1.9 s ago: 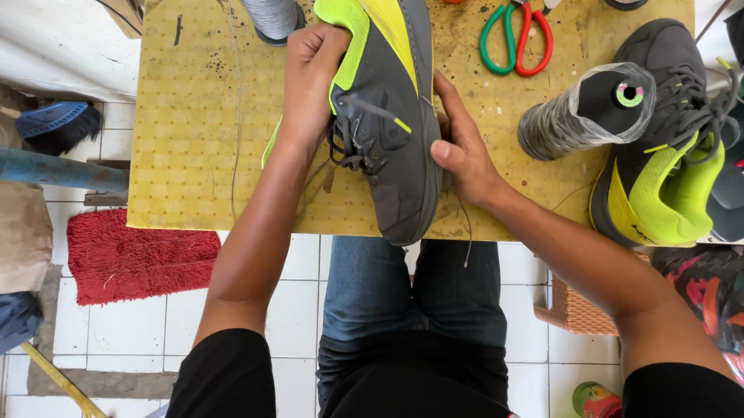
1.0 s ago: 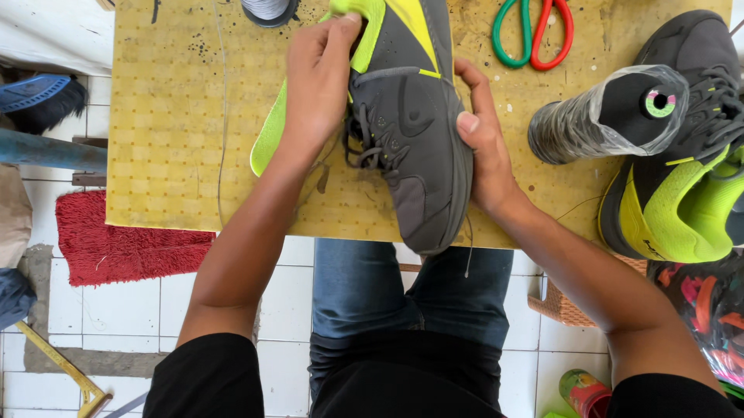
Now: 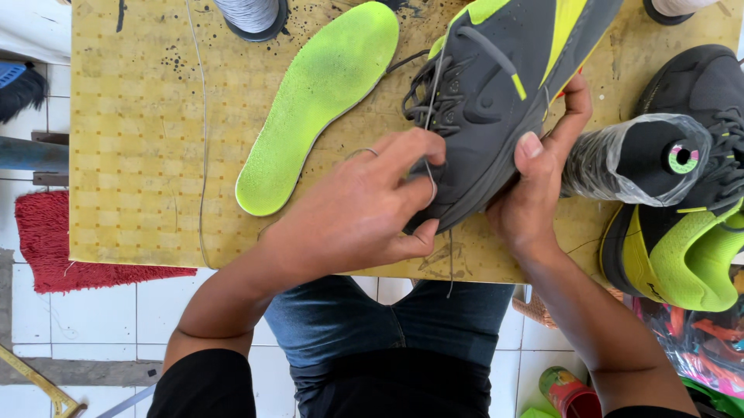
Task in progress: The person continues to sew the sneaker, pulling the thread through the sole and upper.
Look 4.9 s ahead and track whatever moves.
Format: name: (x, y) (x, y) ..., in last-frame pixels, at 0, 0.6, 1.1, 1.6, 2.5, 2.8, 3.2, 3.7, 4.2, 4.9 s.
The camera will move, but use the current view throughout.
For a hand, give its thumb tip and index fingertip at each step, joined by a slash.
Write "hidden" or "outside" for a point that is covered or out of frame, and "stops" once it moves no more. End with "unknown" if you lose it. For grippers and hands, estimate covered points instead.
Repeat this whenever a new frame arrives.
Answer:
gray and neon yellow sneaker: (506, 93) (493, 96) (495, 99) (483, 107) (489, 118) (487, 120) (507, 116) (528, 117) (533, 115) (524, 124)
gray sewing thread: (431, 116) (431, 127) (431, 129) (429, 134) (418, 136) (416, 135) (425, 144) (435, 177) (450, 180) (428, 200)
left hand: (431, 229)/(405, 209) (423, 227)/(402, 221) (424, 229)/(401, 226) (449, 230)/(424, 218) (461, 234)/(429, 189) (453, 232)/(422, 188) (462, 239)/(447, 181) (481, 230)/(488, 207) (491, 246)/(484, 238) (481, 258)/(489, 235)
right hand: (530, 144)/(563, 78) (520, 145)/(549, 81) (521, 146)/(549, 82) (531, 141)/(529, 86) (535, 146)/(540, 87) (533, 148)/(538, 86) (554, 153)/(566, 83) (582, 149)/(588, 85) (589, 143)/(589, 86) (595, 136)/(581, 86)

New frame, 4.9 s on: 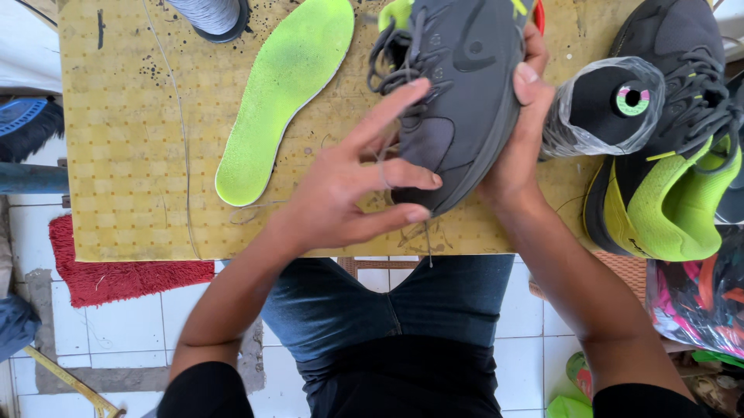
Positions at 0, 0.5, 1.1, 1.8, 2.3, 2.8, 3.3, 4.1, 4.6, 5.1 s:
gray and neon yellow sneaker: (463, 81) (369, 146) (362, 282) (342, 312) (345, 300) (333, 302) (333, 303) (335, 307) (343, 303) (349, 300)
gray sewing thread: (384, 168) (243, 224) (287, 274) stops
metal-tipped stitching awl: hidden hidden hidden hidden (388, 307) (373, 304) (369, 304) (375, 315) (381, 313) (387, 302)
left hand: (428, 215)/(433, 191) (199, 271)/(192, 246) (368, 312)/(329, 311) (355, 340)/(349, 328) (363, 324)/(363, 301) (366, 321)/(358, 302) (363, 328)/(362, 307) (366, 331)/(367, 312) (369, 330)/(376, 312) (380, 317)/(369, 308)
right hand: (527, 82)/(515, 37) (425, 179)/(408, 103) (426, 338)/(407, 261) (435, 293)/(434, 274) (404, 323)/(391, 316) (396, 307)/(378, 304) (392, 308)/(375, 304) (399, 319)/(384, 315) (405, 314)/(387, 318) (411, 309)/(391, 303)

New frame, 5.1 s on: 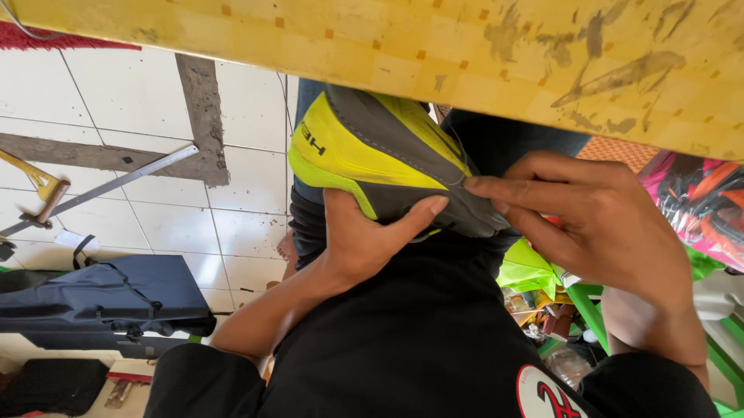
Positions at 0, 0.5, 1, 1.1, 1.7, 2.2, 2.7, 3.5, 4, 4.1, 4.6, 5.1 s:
metal-tipped stitching awl: (462, 185) (464, 190) (463, 193) (462, 197) (461, 203) (456, 199) (459, 194) stops
left hand: (442, 204)/(419, 180) (449, 202)/(431, 176) (449, 205)/(431, 180) (446, 208)/(431, 183) (450, 218)/(432, 188) (443, 210)/(425, 185) (450, 215)/(431, 191) (439, 208)/(427, 181) (442, 209)/(423, 176) (441, 208)/(421, 176) (444, 203)/(425, 182) (444, 207)/(425, 185)
right hand: (503, 207)/(470, 191) (506, 205)/(472, 196) (504, 203)/(474, 195) (500, 207)/(473, 200) (503, 207)/(475, 206) (495, 207)/(464, 205) (490, 198)/(517, 216) (496, 195)/(487, 201) (518, 210)/(480, 190) (506, 206)/(472, 197) (511, 199)/(485, 206) (500, 198)/(510, 213)

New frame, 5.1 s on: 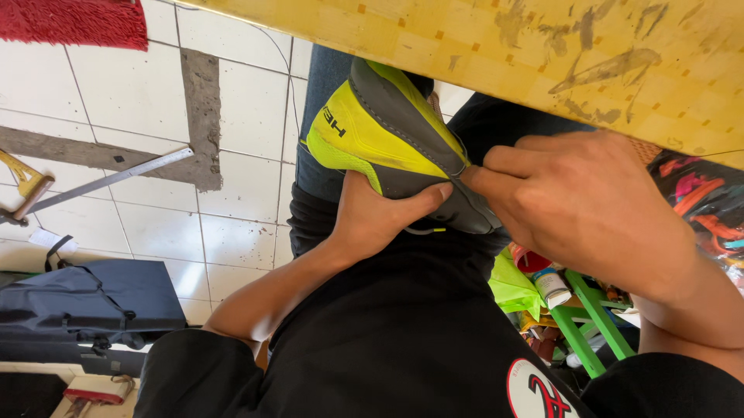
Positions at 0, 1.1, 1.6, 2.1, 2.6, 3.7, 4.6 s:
gray and neon yellow sneaker: (398, 151) (397, 158) (392, 158) (389, 168) (392, 162) (397, 173) (403, 168)
gray sewing thread: (286, 64) (289, 81) (282, 76) (277, 100) (267, 90) (289, 89) (508, 207)
metal-tipped stitching awl: (457, 176) hidden hidden hidden hidden hidden (523, 208)
left hand: (446, 192)/(429, 173) (358, 176)/(375, 135) (361, 186)/(377, 155) (317, 214)/(326, 228) (373, 192)/(382, 166) (408, 223)/(421, 214) (379, 221)/(380, 220)
right hand: (499, 183)/(508, 198) (510, 182)/(516, 210) (501, 182)/(503, 201) (498, 180)/(493, 197) (496, 183)/(489, 197) (481, 193)/(487, 191) (544, 215)/(538, 230)

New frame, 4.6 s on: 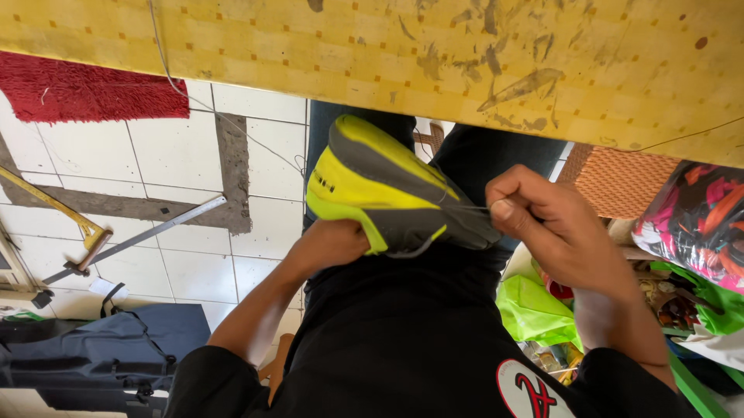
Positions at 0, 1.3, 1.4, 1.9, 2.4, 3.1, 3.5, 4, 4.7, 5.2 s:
gray sewing thread: (463, 208) (479, 196) (488, 184) (447, 184) (435, 201) (280, 162) (282, 162) (283, 161) (278, 151) (278, 151)
metal-tipped stitching awl: (480, 209) (547, 201) hidden hidden hidden hidden hidden hidden hidden (443, 213)
left hand: (374, 240)/(377, 240) (365, 212)/(369, 218) (367, 217)/(370, 224) (330, 228)/(325, 246) (313, 224)/(300, 236) (340, 211)/(336, 202) (355, 221)/(360, 202) (365, 232)/(382, 204) (425, 232)/(419, 213) (424, 228)/(419, 204)
right hand: (497, 212)/(498, 228) (572, 227)/(565, 236) (600, 214)/(586, 207) (433, 216)/(472, 196) (442, 221)/(493, 237) (441, 229)/(458, 206) (433, 225)/(473, 227) (437, 223)/(467, 218) (504, 203)/(490, 175) (472, 226)/(449, 217)

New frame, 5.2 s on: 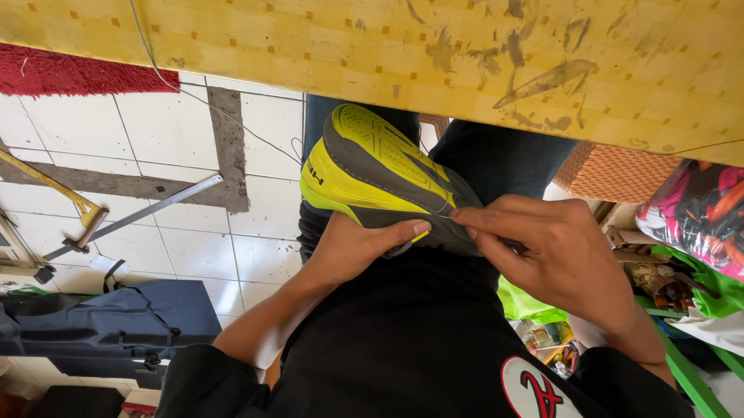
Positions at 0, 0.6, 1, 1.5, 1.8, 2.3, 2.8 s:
right hand: (480, 233)/(455, 222) (485, 232)/(456, 218) (482, 229)/(463, 221) (483, 219)/(464, 220) (484, 217)/(452, 218) (474, 223)/(443, 223) (470, 224)/(465, 223)

